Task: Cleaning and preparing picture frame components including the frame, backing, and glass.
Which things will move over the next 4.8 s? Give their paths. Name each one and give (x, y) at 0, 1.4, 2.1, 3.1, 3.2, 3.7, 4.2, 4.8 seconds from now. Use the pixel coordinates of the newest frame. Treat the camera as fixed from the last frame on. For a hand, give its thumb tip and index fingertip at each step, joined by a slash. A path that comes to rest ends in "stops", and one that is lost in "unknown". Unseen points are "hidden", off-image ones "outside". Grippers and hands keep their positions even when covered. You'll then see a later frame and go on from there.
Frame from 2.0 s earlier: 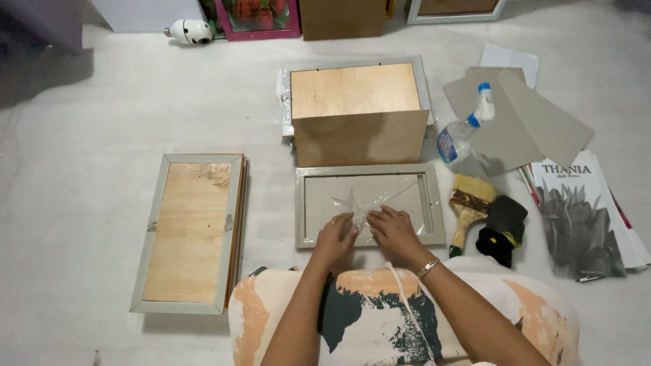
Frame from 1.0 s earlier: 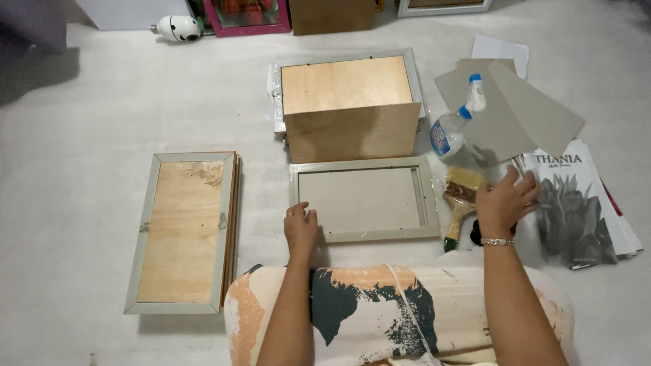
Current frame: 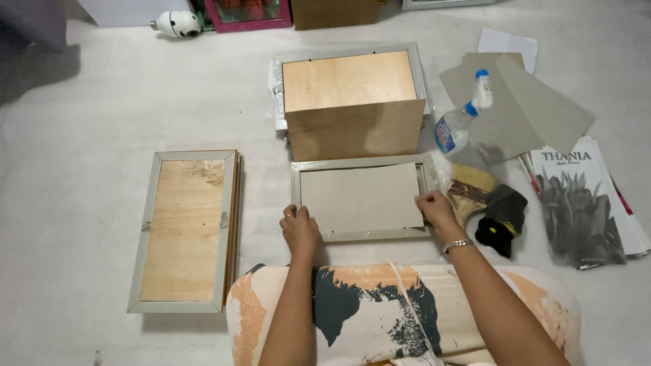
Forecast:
grey cardboard backing sheet: (361, 198) (627, 167) (529, 113) stops
wide paintbrush with green-tipped handle: (465, 198) (465, 198) (465, 198) (465, 198) (465, 198) (481, 200) (533, 211) (441, 216)
left hand: (313, 221)/(305, 210) (310, 211)/(304, 203) (310, 209)/(303, 201) (302, 225)/(293, 208) (303, 225)/(291, 207) (306, 225)/(292, 211) (302, 225)/(286, 211) (305, 233)/(289, 221)
right hand: (418, 201)/(420, 201) outside (541, 162)/(547, 162) (449, 211)/(456, 204) (459, 220)/(470, 221) (466, 232)/(486, 232) (548, 182)/(553, 183) (441, 201)/(447, 191)

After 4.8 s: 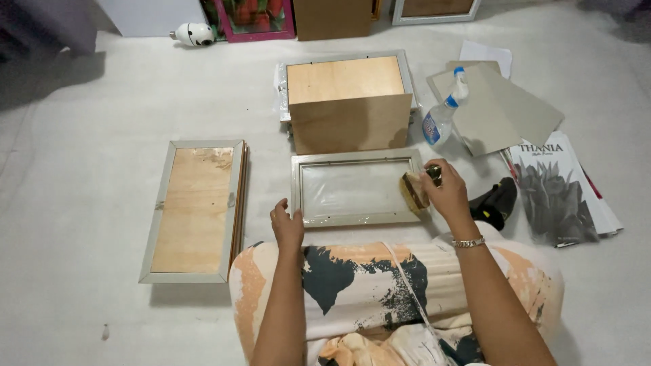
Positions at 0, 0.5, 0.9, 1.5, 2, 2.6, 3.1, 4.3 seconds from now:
wide paintbrush with green-tipped handle: (420, 186) (418, 179) (407, 171) (394, 154) (363, 168) (337, 159) (324, 174) (311, 177)
left hand: (300, 211)/(286, 200) (299, 207)/(289, 200) (298, 203)/(290, 200) (298, 202)/(290, 200) (300, 202)/(292, 200) (300, 201)/(292, 199) (298, 197)/(292, 199) (281, 191)/(290, 197)
right hand: (421, 175)/(427, 166) (420, 173)/(426, 172) (409, 172)/(412, 166) (397, 161)/(396, 154) (364, 170)/(367, 168) (340, 165)/(339, 160) (323, 176)/(327, 171) (311, 161)/(321, 170)

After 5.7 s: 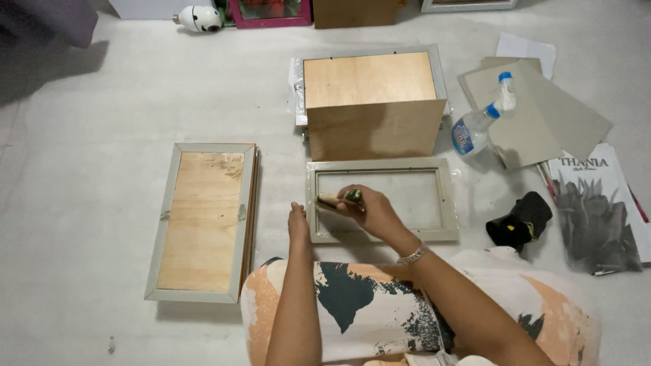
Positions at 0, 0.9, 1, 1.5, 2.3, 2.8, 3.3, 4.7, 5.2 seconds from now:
wide paintbrush with green-tipped handle: (337, 200) (333, 208) (328, 211) (420, 212) (448, 131) (334, 177) (458, 176) (347, 210) (434, 216)
left hand: (294, 201)/(304, 206) (291, 200)/(303, 205) (290, 200)/(303, 204) (292, 199)/(304, 204) (292, 199)/(305, 205) (292, 199)/(304, 204) (296, 198)/(306, 205) (290, 240)/(306, 230) (287, 225)/(308, 218)
right hand: (343, 204)/(343, 194) (333, 204)/(328, 201) (324, 207)/(324, 202) (423, 209)/(417, 202) (440, 140)/(454, 133) (340, 173)/(344, 168) (460, 171)/(464, 178) (354, 210)/(360, 201) (442, 221)/(443, 210)

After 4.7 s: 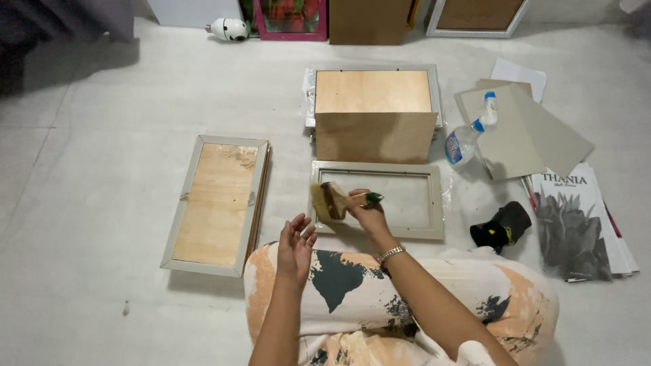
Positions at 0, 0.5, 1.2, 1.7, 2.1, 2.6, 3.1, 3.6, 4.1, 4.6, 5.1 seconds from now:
wide paintbrush with green-tipped handle: (340, 200) (417, 210) (355, 200) (395, 195) (368, 190) (360, 182) (384, 178) (415, 203) (420, 160) (415, 158) (393, 180)
left hand: (287, 222)/(302, 215) (285, 209)/(304, 205) (306, 203)/(307, 207) (311, 204)/(311, 207) stops
right hand: (346, 200)/(352, 194) (423, 214)/(425, 205) (357, 200)/(361, 193) (394, 196)/(398, 192) (376, 188)/(380, 181) (365, 177)/(370, 175) (392, 175)/(397, 175) (424, 197)/(425, 195) (419, 169)/(422, 160) (412, 167)/(417, 164) (393, 179)/(395, 175)

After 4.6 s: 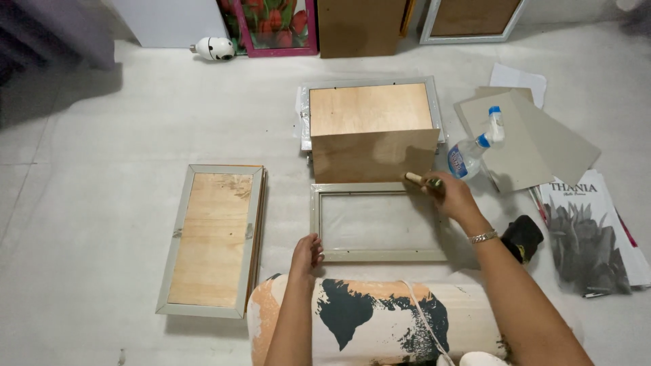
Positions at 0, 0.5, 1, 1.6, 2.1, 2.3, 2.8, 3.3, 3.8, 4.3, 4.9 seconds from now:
wide paintbrush with green-tipped handle: (421, 182) (400, 208) (369, 241) (352, 240) (341, 226) (345, 222) (345, 234) (336, 180) (356, 203) (416, 194) (340, 215)
right hand: (419, 192)/(423, 187) (400, 208)/(401, 203) (368, 234)/(368, 230) (350, 233)/(353, 228) (341, 219)/(344, 214) (342, 218)/(345, 212) (344, 215)/(349, 213) (337, 184)/(338, 179) (372, 213)/(361, 201) (423, 204)/(416, 193) (347, 210)/(354, 211)

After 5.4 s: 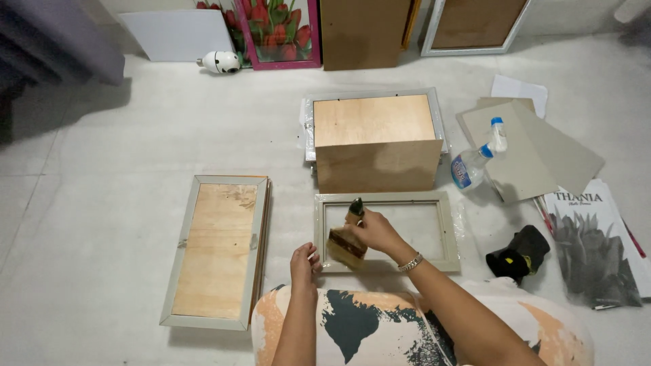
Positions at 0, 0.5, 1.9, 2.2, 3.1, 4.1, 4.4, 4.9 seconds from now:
wide paintbrush with green-tipped handle: (349, 239) (356, 246) (440, 207) (432, 241) (406, 203) (376, 225) (363, 213) (360, 198)
right hand: (347, 229)/(353, 226) (362, 240)/(352, 231) (454, 221)/(441, 202) (432, 234)/(433, 223) (410, 212)/(408, 198) (374, 216)/(380, 214) (366, 214)/(367, 209) (362, 205)/(360, 196)

